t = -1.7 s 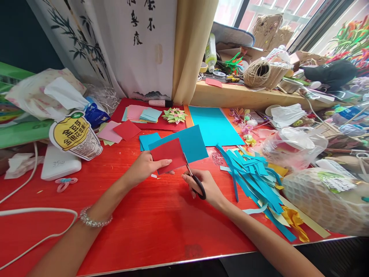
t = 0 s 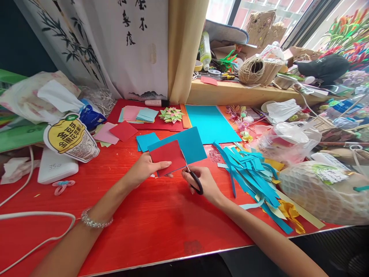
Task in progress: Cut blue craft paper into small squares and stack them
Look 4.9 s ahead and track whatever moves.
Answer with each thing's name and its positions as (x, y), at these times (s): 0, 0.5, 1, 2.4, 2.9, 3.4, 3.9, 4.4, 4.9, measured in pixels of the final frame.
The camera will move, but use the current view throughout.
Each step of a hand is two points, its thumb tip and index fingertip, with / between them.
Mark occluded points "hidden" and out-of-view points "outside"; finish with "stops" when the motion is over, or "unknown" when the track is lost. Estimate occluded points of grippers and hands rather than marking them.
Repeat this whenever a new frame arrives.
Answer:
black-handled scissors: (191, 174) (192, 173) (192, 171) (192, 172) (201, 169) (197, 177) (193, 208) (200, 175) (195, 173)
red paper square: (168, 158) (169, 159) (169, 159) (171, 161) (163, 155) (171, 162) (162, 153) (168, 159) (171, 163)
stack of blue paper sheets: (182, 146) (183, 148) (182, 148) (184, 151) (175, 146) (186, 154) (175, 145) (182, 149) (185, 151)
left hand: (173, 162)/(173, 170) (175, 165)/(173, 170) (174, 165)/(172, 169) (176, 167)/(175, 170) (168, 160)/(166, 161) (173, 169)/(173, 170) (167, 159)/(167, 157) (172, 165)/(169, 168) (178, 169)/(177, 168)
right hand: (182, 172)/(188, 182) (181, 171)/(190, 184) (181, 170)/(193, 184) (180, 171)/(191, 185) (195, 168)/(187, 178) (195, 174)/(183, 188) (201, 232)/(178, 216) (197, 180)/(186, 183) (189, 171)/(189, 186)

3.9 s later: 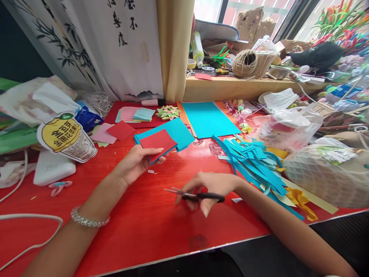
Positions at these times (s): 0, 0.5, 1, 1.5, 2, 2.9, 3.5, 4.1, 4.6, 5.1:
black-handled scissors: (193, 197) (199, 163) (194, 163) (191, 167) (194, 166) stops
red paper square: (158, 145) (164, 150) (168, 154) (170, 157) (172, 160) (172, 160) (172, 160) (172, 160) (173, 161) (174, 163)
stack of blue paper sheets: (171, 135) (178, 139) (181, 141) (182, 144) (184, 143) (183, 142) (183, 142) (183, 141) (183, 142) (183, 144)
left hand: (164, 151)/(164, 149) (170, 156)/(166, 159) (175, 159)/(175, 159) (175, 160)/(174, 163) (177, 166)/(177, 166) (178, 164)/(170, 174) (179, 165)/(177, 172) (179, 166)/(176, 170) (180, 167)/(179, 169) (182, 168)/(181, 170)
right hand: (203, 219)/(179, 208) (196, 167)/(185, 174) (187, 160)/(189, 178) (183, 162)/(182, 184) (182, 164)/(188, 185) (184, 160)/(188, 177) (182, 163)/(189, 179) (183, 161)/(191, 180) stops

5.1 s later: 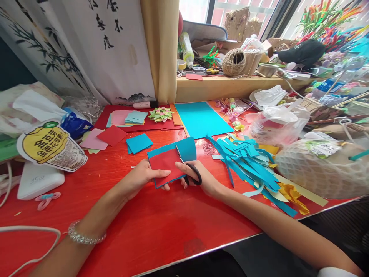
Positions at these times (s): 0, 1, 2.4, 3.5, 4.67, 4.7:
black-handled scissors: (186, 167) (187, 166) (188, 157) (197, 158) (186, 162) (186, 162)
red paper square: (166, 167) (170, 168) (167, 182) (170, 162) (165, 162) (165, 162)
stack of blue paper sheets: (174, 147) (176, 149) (168, 162) (182, 150) (166, 157) (166, 157)
left hand: (174, 172)/(174, 174) (174, 173)/(177, 172) (171, 188)/(175, 184) (179, 166)/(179, 166) (168, 168)/(170, 163) (168, 168)/(171, 163)
right hand: (176, 164)/(183, 181) (176, 164)/(182, 177) (177, 166)/(177, 158) (183, 161)/(188, 154) (179, 166)/(178, 157) (179, 166)/(178, 157)

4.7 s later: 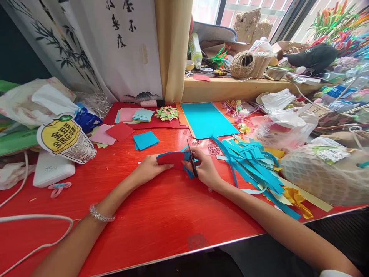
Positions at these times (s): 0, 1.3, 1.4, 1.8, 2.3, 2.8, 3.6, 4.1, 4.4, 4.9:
black-handled scissors: (192, 160) (195, 154) (199, 152) (202, 149) (201, 151) (193, 162) (192, 164) (192, 165) stops
red paper square: (171, 159) (174, 161) (175, 159) (177, 153) (176, 156) (155, 140) (162, 144) (162, 145) (161, 145) (164, 148)
stack of blue paper sheets: (172, 155) (188, 154) (189, 151) (192, 147) (191, 148) (169, 132) (177, 137) (178, 137) (177, 137) (179, 140)
left hand: (174, 165)/(176, 161) (166, 153)/(169, 146) (167, 152)/(168, 141) (179, 160)/(176, 165) (180, 161)/(182, 160) (163, 146)/(163, 150) (170, 150)/(171, 152) (170, 151)/(171, 158) (169, 151)/(170, 161) (171, 153)/(171, 164)
right hand: (185, 163)/(184, 155) (186, 163)/(189, 157) (188, 160)/(190, 151) (190, 156)/(194, 147) (188, 157)/(190, 148) (183, 164)/(180, 165) (182, 167)/(179, 167) (183, 166)/(192, 175) (180, 166)/(186, 174) (180, 167)/(186, 174)

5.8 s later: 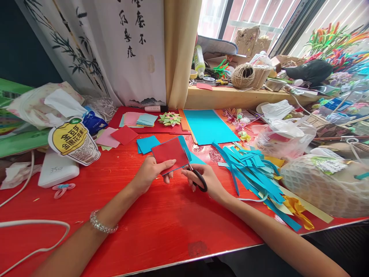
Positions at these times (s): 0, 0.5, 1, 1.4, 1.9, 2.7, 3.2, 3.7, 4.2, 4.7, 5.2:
red paper square: (170, 156) (171, 157) (173, 159) (174, 160) (174, 160) (175, 160) (176, 162) (176, 162) (178, 164) stops
stack of blue paper sheets: (184, 148) (186, 150) (187, 151) (188, 152) (188, 153) (188, 153) (190, 154) (189, 155) (189, 159) stops
left hand: (177, 160)/(173, 175) (177, 162)/(173, 178) (179, 163)/(174, 178) (181, 166)/(174, 180) (181, 166)/(175, 178) (180, 166)/(175, 180) (182, 167)/(175, 184) (183, 169)/(176, 183) (184, 169)/(177, 184) (182, 169)/(177, 183) (183, 170)/(179, 182)
right hand: (183, 172)/(183, 178) (183, 172)/(189, 181) (184, 172)/(185, 168) (185, 170)/(185, 157) (185, 170)/(186, 156) (185, 169)/(192, 151) (185, 169)/(189, 151) (187, 168)/(191, 172) (187, 168)/(195, 177) stops

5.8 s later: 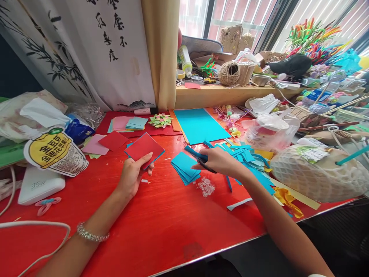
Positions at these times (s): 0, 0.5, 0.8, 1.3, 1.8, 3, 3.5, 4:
black-handled scissors: (202, 162) (206, 173) (207, 173) (210, 167) (214, 165) (182, 194) stops
red paper square: (145, 150) (150, 153) (150, 154) (152, 155) (154, 156) (161, 161) (169, 161) (162, 161)
stack of blue paper sheets: (152, 161) (158, 164) (158, 164) (159, 165) (161, 166) (172, 156) (183, 156) (180, 158)
narrow blue paper strips bunch: (194, 153) (191, 160) (192, 162) (194, 163) (172, 179) stops
left hand: (152, 156)/(151, 163) (157, 157)/(156, 168) (157, 157)/(156, 168) (158, 158)/(157, 169) (160, 159)/(158, 171) (167, 167)/(165, 178) (164, 161)/(158, 168) (159, 159)/(155, 155)
right hand: (192, 169)/(205, 166) (208, 170)/(194, 148) (208, 172)/(198, 162) (211, 165)/(194, 159) (218, 163)/(209, 163) (179, 170)/(175, 167) (180, 165)/(185, 169) (182, 160)/(184, 160)

